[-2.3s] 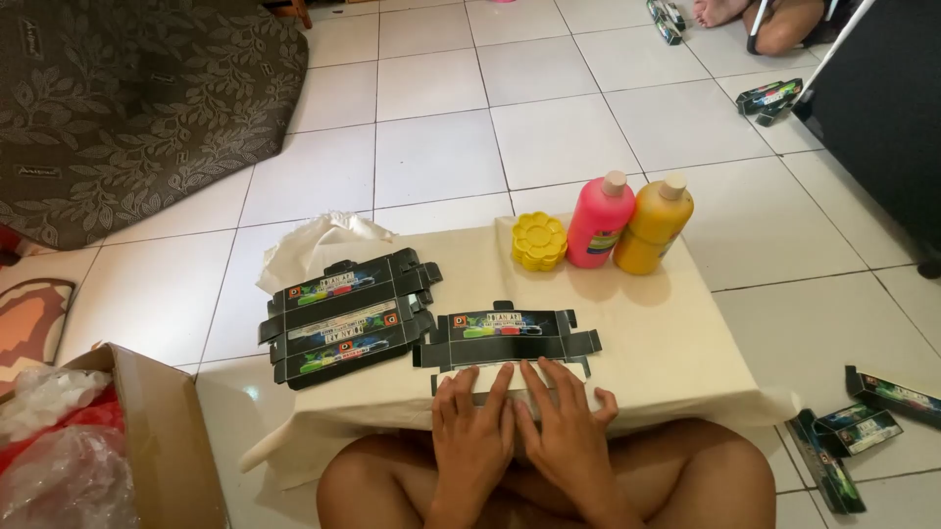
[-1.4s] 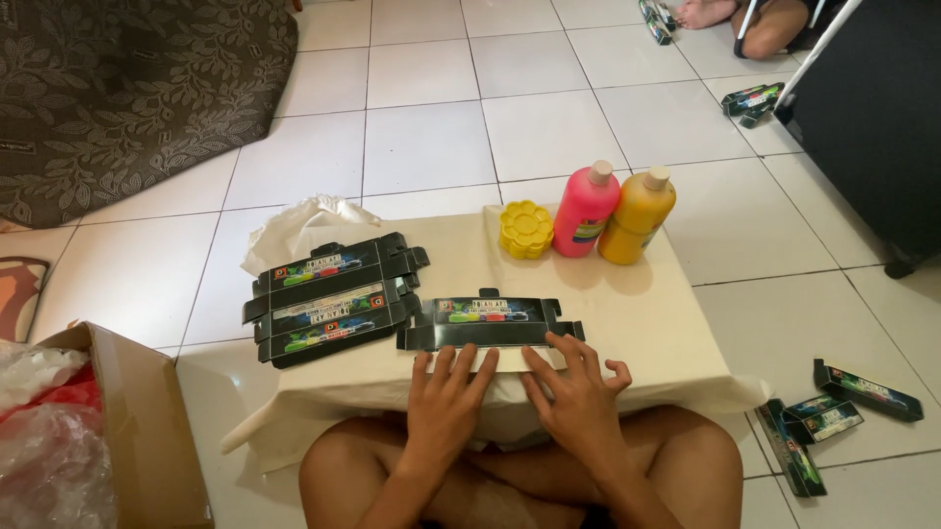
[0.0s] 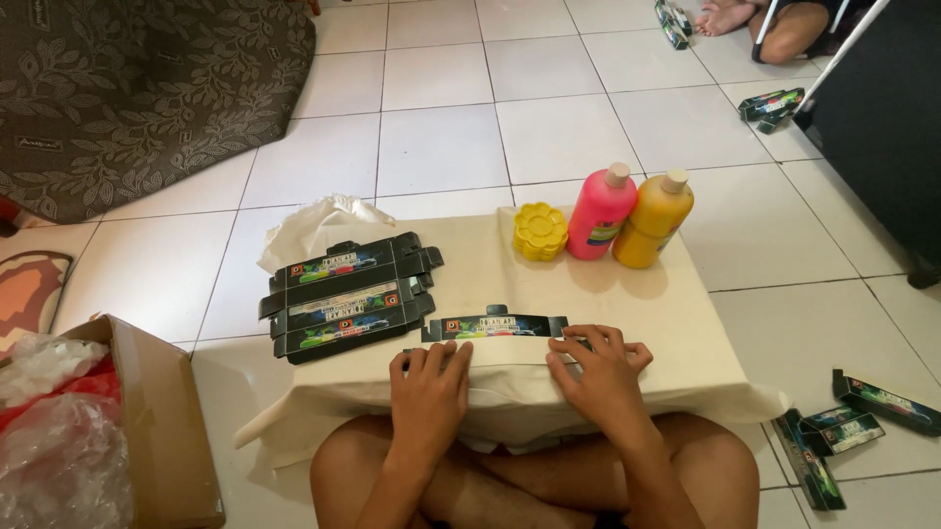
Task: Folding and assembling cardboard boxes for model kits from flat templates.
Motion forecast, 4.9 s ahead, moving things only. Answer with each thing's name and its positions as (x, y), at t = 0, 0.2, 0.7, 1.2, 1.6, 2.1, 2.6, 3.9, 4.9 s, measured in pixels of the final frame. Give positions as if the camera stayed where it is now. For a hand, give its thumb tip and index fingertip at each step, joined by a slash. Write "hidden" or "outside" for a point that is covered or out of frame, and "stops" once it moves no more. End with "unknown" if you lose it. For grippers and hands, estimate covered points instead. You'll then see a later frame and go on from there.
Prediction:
black printed cardboard box template: (496, 338) (500, 343) (496, 341) (518, 381) (514, 387) (519, 305) (513, 275) (503, 261) (507, 269)
left hand: (462, 367)/(464, 341) (468, 369)/(470, 344) (481, 355)/(468, 341) (517, 377)/(510, 345) (510, 369)/(514, 353) (493, 267)/(466, 245) (480, 214)/(476, 199) (469, 205)/(467, 199) (443, 215)/(431, 173)
right hand: (550, 358)/(552, 346) (527, 360)/(530, 346) (543, 367)/(544, 352) (562, 358)/(565, 345) (516, 328)/(525, 301) (518, 246)/(518, 233) (529, 213)/(536, 205) (534, 201)/(534, 195) (551, 206)/(550, 203)

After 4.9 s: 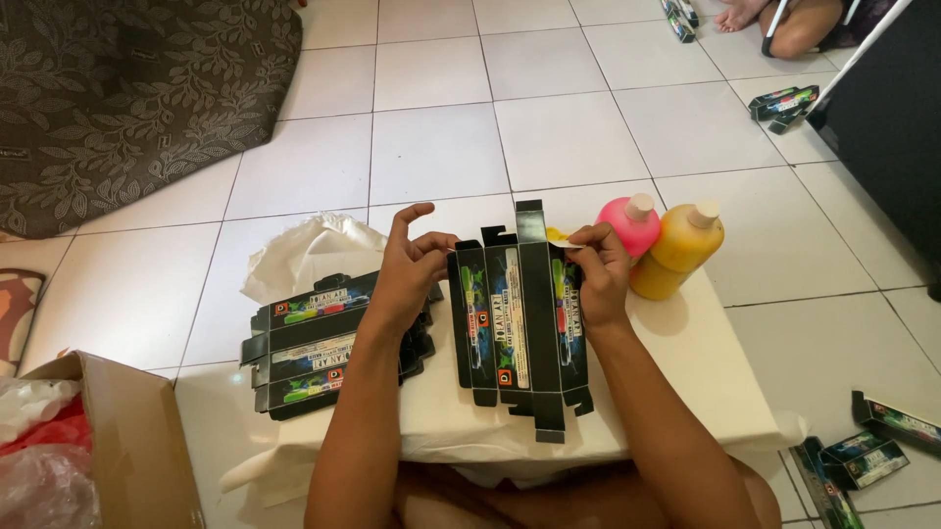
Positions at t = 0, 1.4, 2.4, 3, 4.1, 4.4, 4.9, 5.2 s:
black printed cardboard box template: (520, 320) (516, 328) (507, 339) (514, 345) (507, 349) (505, 354) stops
left hand: (447, 257)/(431, 207) (463, 274)/(464, 266) (466, 278)/(481, 251) (478, 271)/(489, 273) (481, 284)/(494, 276) (490, 289)/(494, 288) (489, 287)/(491, 289) (484, 281)/(486, 285)
right hand: (571, 248)/(571, 245) (550, 264)/(548, 252) (534, 266)/(529, 264) (545, 271)/(559, 257) (520, 288)/(517, 282) (514, 293)/(517, 278) (506, 288)/(509, 286) (521, 280)/(514, 280)

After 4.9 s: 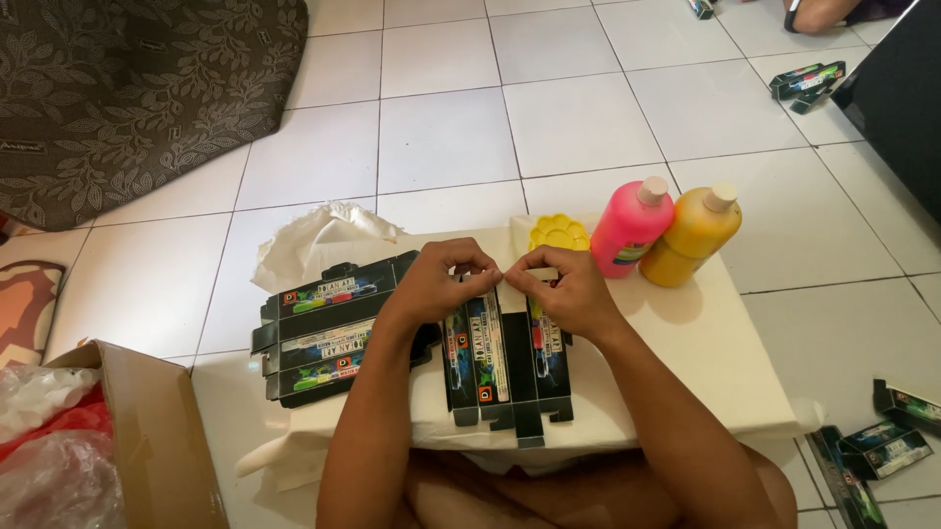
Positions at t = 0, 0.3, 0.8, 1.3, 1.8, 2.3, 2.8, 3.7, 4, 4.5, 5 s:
black printed cardboard box template: (507, 347) (504, 345) (504, 350) (500, 346) (508, 343) (505, 335) (510, 332) (498, 312) (498, 303) (494, 312) (495, 331)
left hand: (493, 276)/(495, 278) (489, 270)/(490, 274) (494, 277)/(488, 282) (491, 274)/(489, 278) (513, 303)/(506, 260) (494, 257)/(494, 260) (478, 239)/(489, 239) (423, 244)/(467, 203) (479, 247)/(459, 199) (481, 247)/(475, 236) (497, 254)/(492, 247)
right hand: (510, 277)/(514, 275) (525, 269)/(518, 268) (514, 271)/(514, 276) (518, 273)/(515, 267) (523, 262)/(518, 260) (518, 261)/(515, 261) (562, 233)/(520, 227) (517, 272)/(534, 236) (518, 262)/(530, 228) (524, 253)/(542, 225) (520, 261)/(528, 252)

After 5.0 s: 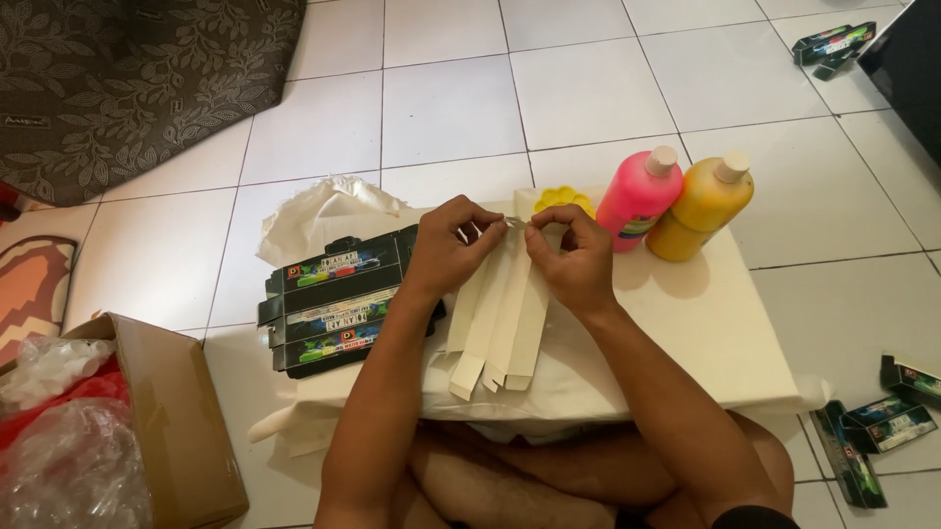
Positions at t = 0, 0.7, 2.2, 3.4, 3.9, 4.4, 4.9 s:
black printed cardboard box template: (500, 304) (514, 307) (500, 296) (491, 297) (504, 316) (504, 340) (504, 338)
left hand: (502, 226)/(498, 219) (508, 247)/(506, 217) (496, 229)/(507, 195) (524, 252)/(522, 227) (487, 243)/(519, 220) (500, 268)/(494, 262) (500, 267)/(490, 261)
right hand: (526, 233)/(534, 223) (529, 228)/(542, 212) (544, 223)/(552, 215) (531, 236)/(533, 249) (533, 234)/(535, 230) (506, 266)/(512, 265) (510, 266)/(517, 263)

